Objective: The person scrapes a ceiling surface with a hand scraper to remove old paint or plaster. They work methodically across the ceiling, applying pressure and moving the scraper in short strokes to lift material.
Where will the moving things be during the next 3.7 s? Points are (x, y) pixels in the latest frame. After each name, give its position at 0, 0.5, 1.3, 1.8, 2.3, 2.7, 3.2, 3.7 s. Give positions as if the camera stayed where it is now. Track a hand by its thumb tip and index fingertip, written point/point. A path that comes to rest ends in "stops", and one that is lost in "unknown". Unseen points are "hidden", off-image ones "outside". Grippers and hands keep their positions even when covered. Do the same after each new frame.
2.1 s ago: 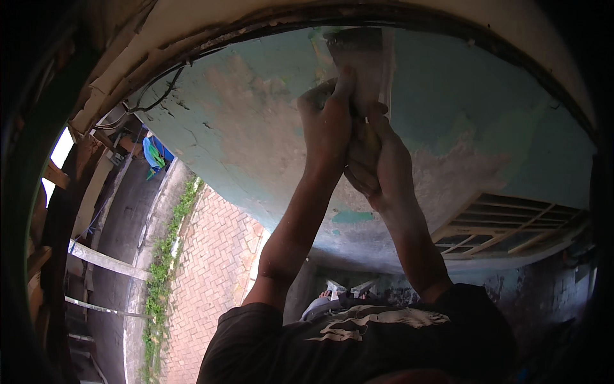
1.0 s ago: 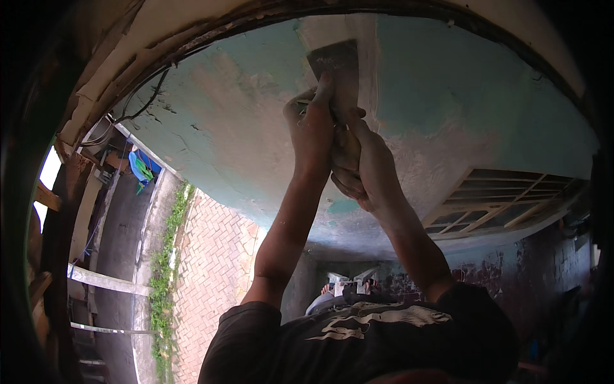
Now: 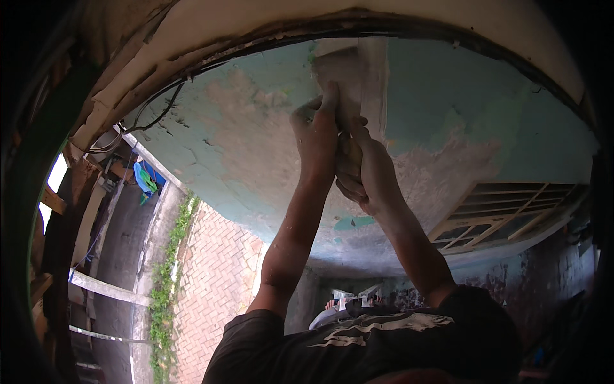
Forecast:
metal hand scraper with yellowish handle: (347, 108) (337, 104) (346, 122) (348, 107) (341, 106) (344, 139) (343, 121) (330, 102)
left hand: (331, 86)/(347, 110) (321, 82)/(337, 105) (333, 92)/(344, 118) (332, 79)/(347, 98) (323, 89)/(338, 113) (330, 115)/(347, 137) (322, 92)/(339, 120) (313, 78)/(334, 105)
right hand: (359, 121)/(346, 153) (346, 118)/(340, 153) (354, 130)/(342, 160) (360, 119)/(352, 152) (351, 121)/(341, 155) (356, 152)/(350, 183) (350, 131)/(347, 167) (344, 118)/(337, 150)

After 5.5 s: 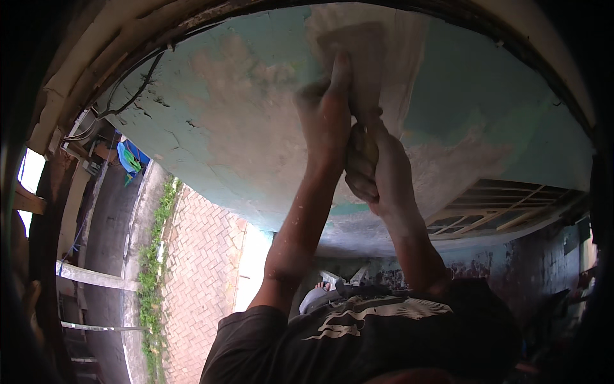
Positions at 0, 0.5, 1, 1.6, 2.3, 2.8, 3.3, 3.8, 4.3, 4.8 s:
metal hand scraper with yellowish handle: (363, 94) (341, 85) (347, 127) (404, 180) (364, 142) (368, 123) (359, 114) (339, 88) (338, 103) (339, 62)
left hand: (344, 60)/(362, 98) (321, 55)/(339, 96) (329, 92)/(347, 124) (305, 211)/(299, 217) (350, 142)/(367, 145) (358, 113)/(376, 136) (342, 101)/(369, 124) (319, 82)/(350, 107) (320, 74)/(351, 103) (323, 46)/(354, 78)
right hand: (376, 108)/(364, 150) (355, 106)/(341, 144) (355, 141)/(344, 177) (417, 190)/(401, 217) (376, 158)/(361, 176) (378, 139)/(360, 155) (374, 129)/(357, 154) (357, 115)/(338, 138) (355, 119)/(337, 147) (357, 88)/(335, 104)

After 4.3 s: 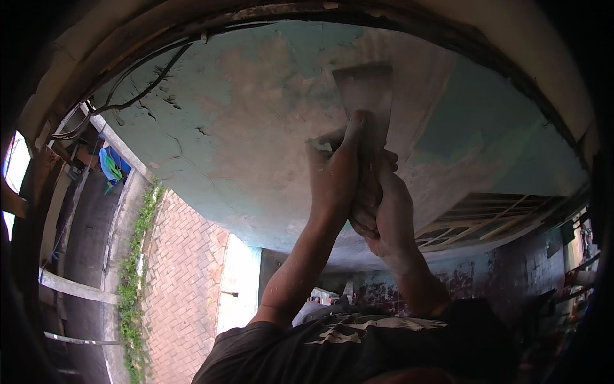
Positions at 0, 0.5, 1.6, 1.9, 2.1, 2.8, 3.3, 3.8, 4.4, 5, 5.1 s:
metal hand scraper with yellowish handle: (372, 130) (378, 90) (361, 131) (351, 128) (342, 107) (339, 88) (355, 119) (391, 269) (408, 252) (397, 261) (399, 252)
left hand: (360, 100)/(382, 130) (369, 73)/(388, 106) (346, 100)/(364, 125) (333, 105)/(353, 131) (327, 96)/(347, 121) (332, 71)/(352, 99) (332, 89)/(353, 115) (270, 336)/(263, 341) (265, 279)/(262, 282) (311, 279)/(303, 282) (313, 272)/(306, 273)
right hand: (384, 145)/(369, 172) (389, 116)/(371, 131) (369, 134)/(353, 161) (360, 143)/(348, 175) (353, 128)/(342, 160) (357, 112)/(348, 149) (354, 129)/(346, 164) (395, 273)/(395, 287) (410, 253)/(415, 257) (403, 265)/(407, 269) (404, 256)/(406, 260)

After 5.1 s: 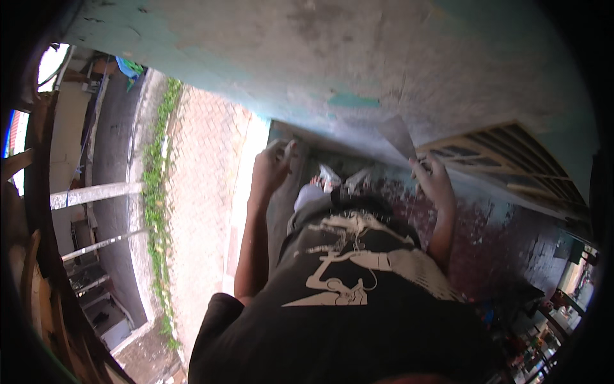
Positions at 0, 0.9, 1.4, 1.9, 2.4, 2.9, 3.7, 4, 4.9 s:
metal hand scraper with yellowish handle: (408, 151) outside outside outside outside outside hidden outside outside
left hand: (295, 147)/(291, 148) outside outside unknown
right hand: (413, 159)/(415, 164) outside/(351, 37) outside/(332, 23) outside outside outside outside outside outside

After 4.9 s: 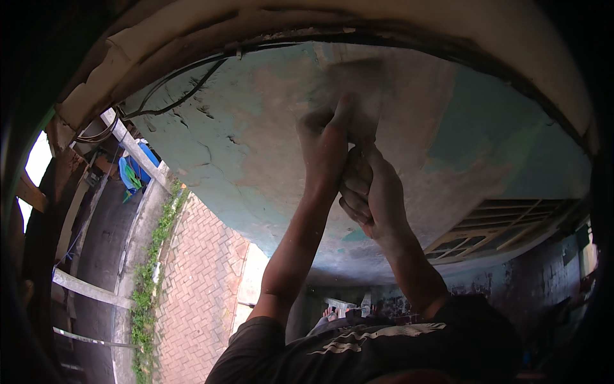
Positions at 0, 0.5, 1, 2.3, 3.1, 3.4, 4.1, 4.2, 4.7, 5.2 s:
metal hand scraper with yellowish handle: (362, 125) (360, 118) (352, 105) (316, 109) (437, 326) (439, 277) (412, 217) (414, 198) (401, 132) (352, 105)
left hand: (342, 89)/(353, 117) (341, 89)/(351, 114) (332, 77)/(344, 104) (301, 92)/(317, 113) (268, 290)/(257, 290) (346, 246)/(341, 244) (421, 209)/(430, 224) (419, 190)/(429, 204) (389, 126)/(400, 148) (343, 99)/(364, 117)
right hand: (367, 129)/(366, 169) (366, 127)/(360, 164) (365, 116)/(360, 155) (327, 123)/(332, 167) (439, 331)/(432, 338) (445, 286)/(440, 289) (424, 236)/(404, 260) (428, 217)/(410, 243) (413, 152)/(400, 175) (373, 119)/(365, 153)

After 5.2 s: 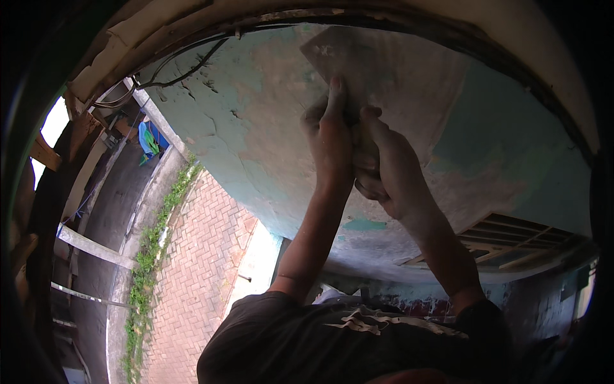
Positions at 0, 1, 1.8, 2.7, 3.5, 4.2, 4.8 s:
metal hand scraper with yellowish handle: (349, 91) (297, 106) (310, 140) (266, 101) (271, 97) (348, 243) (320, 234)
left hand: (341, 84)/(363, 105) (287, 96)/(305, 121) (295, 132)/(316, 142) (260, 88)/(280, 111) (266, 83)/(283, 111) (267, 297)/(260, 299) (298, 230)/(313, 232)
right hand: (369, 107)/(357, 141) (312, 126)/(312, 159) (319, 158)/(311, 182) (280, 120)/(274, 152) (280, 109)/(274, 139) (352, 247)/(354, 262) (321, 239)/(326, 246)

